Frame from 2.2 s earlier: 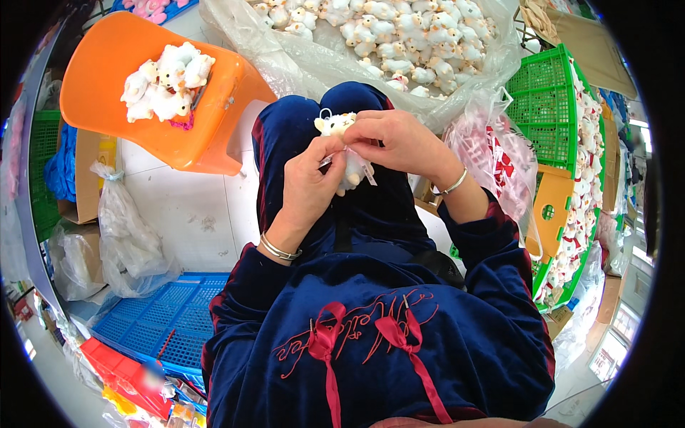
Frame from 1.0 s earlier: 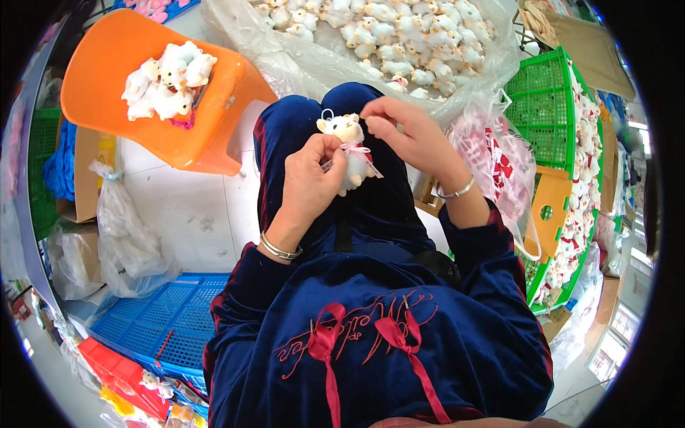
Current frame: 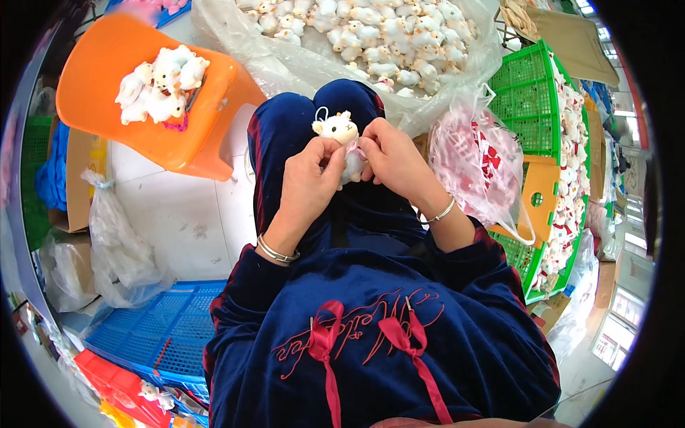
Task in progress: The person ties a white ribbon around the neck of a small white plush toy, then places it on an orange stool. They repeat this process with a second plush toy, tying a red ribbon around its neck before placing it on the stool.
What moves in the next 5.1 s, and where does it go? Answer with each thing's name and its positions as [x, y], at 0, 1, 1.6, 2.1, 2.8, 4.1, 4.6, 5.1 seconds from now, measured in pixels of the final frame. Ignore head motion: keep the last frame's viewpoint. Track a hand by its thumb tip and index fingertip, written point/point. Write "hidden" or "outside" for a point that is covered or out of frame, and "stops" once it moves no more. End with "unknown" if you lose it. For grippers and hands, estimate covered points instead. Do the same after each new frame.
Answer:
left hand: [342, 153]/[337, 152] [329, 143]/[328, 150] [331, 139]/[334, 151] [332, 142]/[331, 150] [343, 148]/[325, 153] [344, 156]/[335, 156] [332, 155]/[329, 160] [328, 155]/[329, 161]
right hand: [360, 140]/[362, 146] [358, 153]/[361, 149] [362, 152]/[362, 148] [359, 142]/[364, 147] [367, 168]/[370, 164] [358, 160]/[359, 155] [359, 144]/[361, 154] [364, 140]/[353, 151]

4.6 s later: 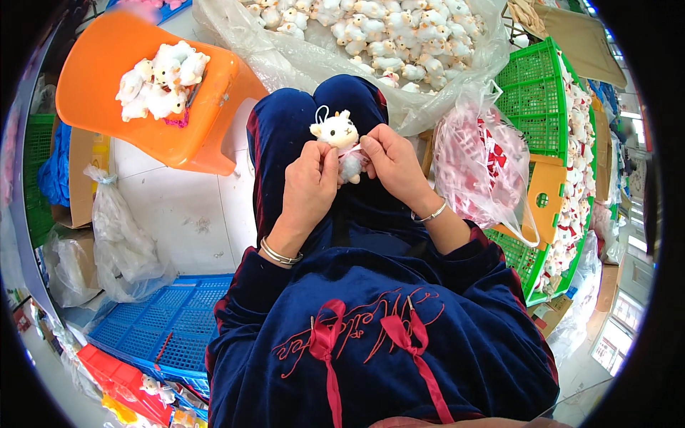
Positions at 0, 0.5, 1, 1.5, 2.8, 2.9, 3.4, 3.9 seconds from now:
left hand: [334, 151]/[331, 157] [330, 152]/[331, 158] [328, 160]/[328, 153] [322, 164]/[326, 156] [336, 151]/[337, 157] stops

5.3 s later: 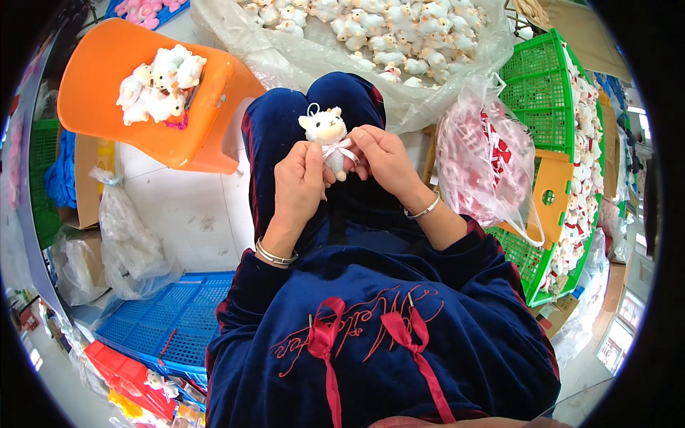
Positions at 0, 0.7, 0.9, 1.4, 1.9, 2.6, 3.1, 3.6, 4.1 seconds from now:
small white plush toy: [331, 142] [329, 142] [329, 142] [324, 142] [554, 114] hidden hidden hidden hidden
small white plush toy: [134, 87] [134, 87] [134, 87] [134, 87] [134, 87] [134, 87] [137, 87] [128, 83] [304, 141]
red cloth with white ribbon ties: hidden hidden hidden hidden hidden hidden [517, 162] [553, 146] [376, 108]
left hand: [320, 146]/[323, 159] [323, 151]/[325, 157] [324, 151]/[326, 157] [327, 163]/[321, 164] [302, 142]/[308, 138] [191, 125]/[193, 125] [160, 81]/[145, 67] [139, 83]/[121, 84] [328, 155]/[303, 124]
right hand: [349, 134]/[344, 148] [342, 142]/[345, 152] [343, 139]/[344, 151] [331, 170]/[331, 133] [570, 142]/[559, 132] [487, 154]/[486, 156] [522, 162]/[518, 165] [563, 147]/[558, 146] [393, 88]/[373, 100]

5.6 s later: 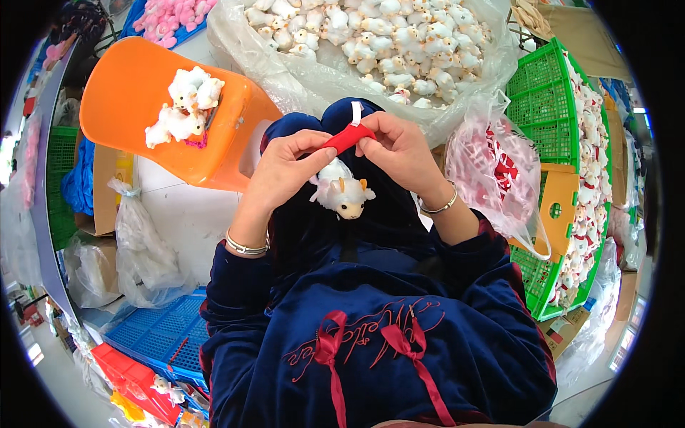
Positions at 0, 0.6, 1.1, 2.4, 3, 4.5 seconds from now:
small white plush toy: [340, 188] [340, 188] [340, 188] [332, 182] [330, 167] [337, 162]
red cloth with white ribbon ties: [347, 138] [343, 151] [338, 157] [356, 159] [350, 163] [355, 168]
left hand: [335, 152]/[334, 148] [315, 155]/[325, 150] [322, 163]/[332, 158] [339, 195]/[337, 172] [338, 171]/[328, 167] [344, 172]/[317, 164]
right hand: [359, 143]/[354, 140] [356, 145]/[352, 145] [353, 147]/[352, 148] [359, 170]/[351, 151] [357, 163]/[358, 158] [356, 164]/[358, 164]

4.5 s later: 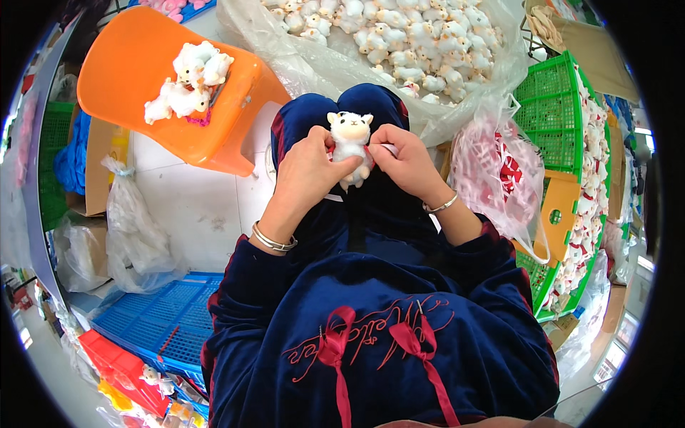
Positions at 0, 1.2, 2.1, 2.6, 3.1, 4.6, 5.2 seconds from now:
red cloth with white ribbon ties: [368, 156] [364, 150] [359, 152] [356, 158] [345, 155] [342, 147] [347, 141]
left hand: [357, 159]/[329, 148] [344, 155]/[326, 157] [346, 148]/[333, 151] [342, 136]/[346, 146] [352, 155]/[353, 145] [349, 146]/[346, 142] [353, 148]/[345, 143]
right hand: [371, 152]/[372, 152] [361, 151]/[364, 147] [354, 156]/[352, 152] [352, 157]/[349, 153] [349, 150]/[340, 141] [357, 136]/[356, 127] [360, 139]/[354, 124]

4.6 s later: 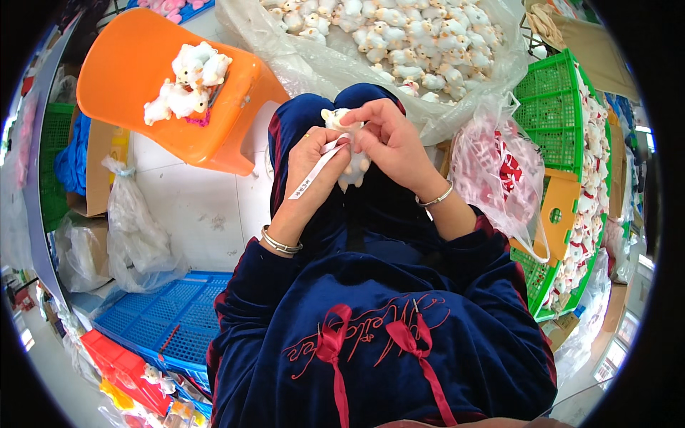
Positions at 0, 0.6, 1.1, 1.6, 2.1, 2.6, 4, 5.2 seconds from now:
red cloth with white ribbon ties: [340, 147] [345, 141] [353, 139] [356, 142] [352, 141] [348, 143] [350, 138] [344, 136]
right hand: [355, 136]/[354, 127] [358, 139]/[351, 124] [394, 101]/[392, 95] [368, 133]/[374, 142] [367, 146]/[354, 147] [345, 137]/[351, 131] [355, 151]/[363, 150] [353, 145]/[354, 139]

